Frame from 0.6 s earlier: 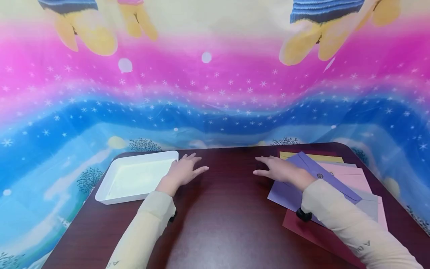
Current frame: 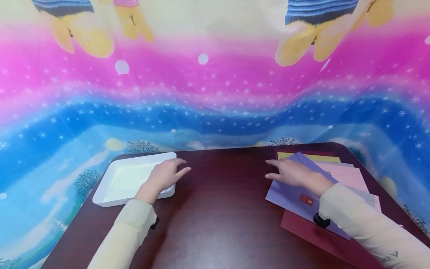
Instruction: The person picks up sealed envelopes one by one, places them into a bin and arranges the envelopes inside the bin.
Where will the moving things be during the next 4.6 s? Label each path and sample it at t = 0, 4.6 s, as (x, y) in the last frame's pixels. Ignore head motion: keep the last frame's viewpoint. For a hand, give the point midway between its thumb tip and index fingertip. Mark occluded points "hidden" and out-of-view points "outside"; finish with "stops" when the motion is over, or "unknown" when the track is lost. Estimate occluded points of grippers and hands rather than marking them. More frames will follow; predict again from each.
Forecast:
white plastic bin: (134, 179) (165, 179)
left hand: (190, 167) (194, 197)

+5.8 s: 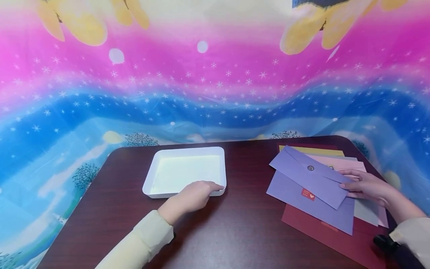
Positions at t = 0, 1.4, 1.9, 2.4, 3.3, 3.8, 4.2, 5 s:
white plastic bin: (186, 172) (206, 173) stops
purple envelope with round gold seal: (310, 176) hidden hidden (292, 154) (241, 153) (223, 157) (215, 162) (206, 171)
left hand: (218, 192) (222, 183) (185, 164) (172, 164) (169, 168) stops

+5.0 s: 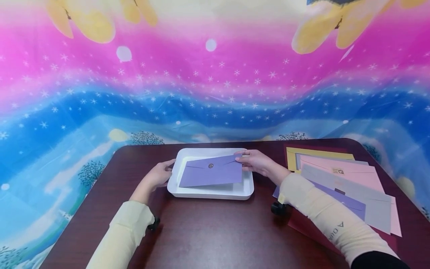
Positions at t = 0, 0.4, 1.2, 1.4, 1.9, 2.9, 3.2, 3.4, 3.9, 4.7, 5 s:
right hand: (237, 157) (239, 157) (238, 157) (236, 157) (237, 153) (259, 151) (270, 154) (282, 160) (313, 176) (337, 199) (346, 202)

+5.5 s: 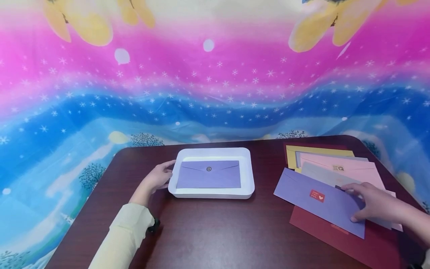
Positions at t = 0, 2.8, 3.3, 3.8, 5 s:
purple envelope with red heart sticker: (318, 201) hidden hidden (307, 165) (266, 158)

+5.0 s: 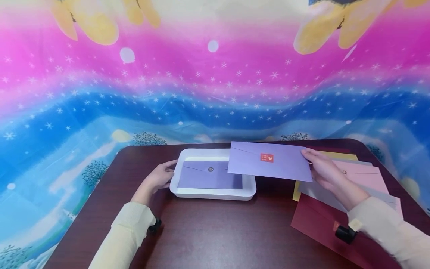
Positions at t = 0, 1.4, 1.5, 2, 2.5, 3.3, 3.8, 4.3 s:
purple envelope with red heart sticker: (269, 161) (234, 158) (231, 160) (222, 163) (216, 161) (212, 170) stops
right hand: (302, 151) (265, 150) (262, 151) (254, 154) (247, 153) (239, 159) (238, 158) (241, 158)

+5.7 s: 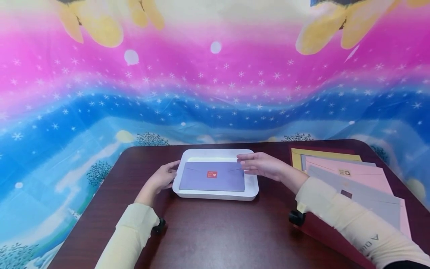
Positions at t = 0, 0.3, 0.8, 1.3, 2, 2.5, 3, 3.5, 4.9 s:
dark red envelope with heart sticker: (328, 237) (328, 237) (328, 237) (328, 237) (328, 237) (328, 237) (328, 237) (343, 230) (318, 214)
right hand: (242, 161) (244, 159) (252, 155) (268, 150) (303, 158) (323, 185) (336, 206) (340, 219) (324, 207)

